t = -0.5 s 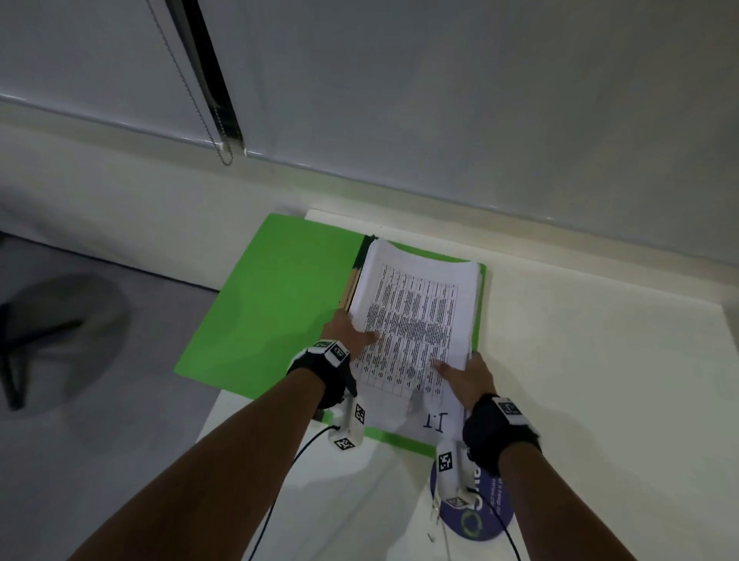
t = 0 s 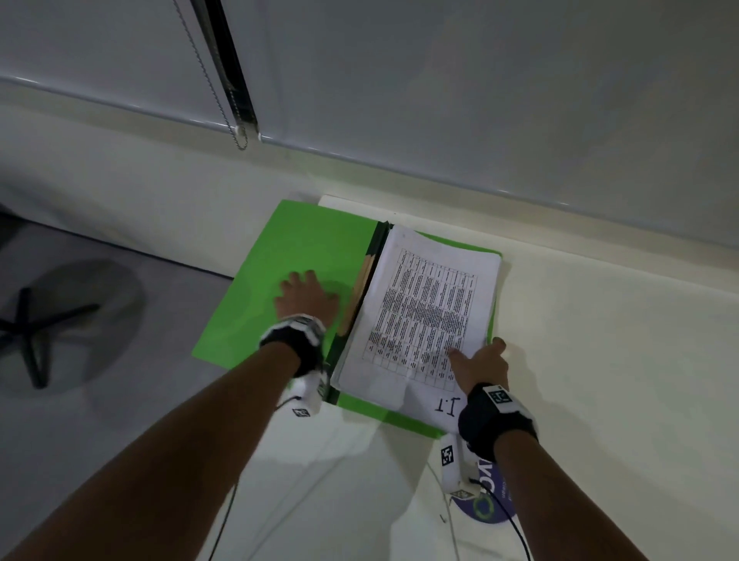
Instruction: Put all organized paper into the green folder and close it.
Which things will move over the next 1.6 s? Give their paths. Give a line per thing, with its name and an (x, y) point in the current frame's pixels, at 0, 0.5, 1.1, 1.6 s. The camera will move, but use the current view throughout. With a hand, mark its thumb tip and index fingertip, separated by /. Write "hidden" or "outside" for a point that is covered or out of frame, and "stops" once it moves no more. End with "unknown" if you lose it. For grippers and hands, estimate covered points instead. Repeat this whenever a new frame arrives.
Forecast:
stack of printed papers: (420, 320) (421, 324) (464, 324) hidden
green folder: (350, 310) (345, 315) (406, 306) (429, 329)
left hand: (337, 292)/(312, 282) (215, 313)/(200, 324) (424, 376)/(420, 368) (399, 397)/(379, 351)
right hand: (454, 349)/(495, 343) (368, 413)/(371, 373) (401, 373)/(399, 371) (471, 401)/(482, 377)

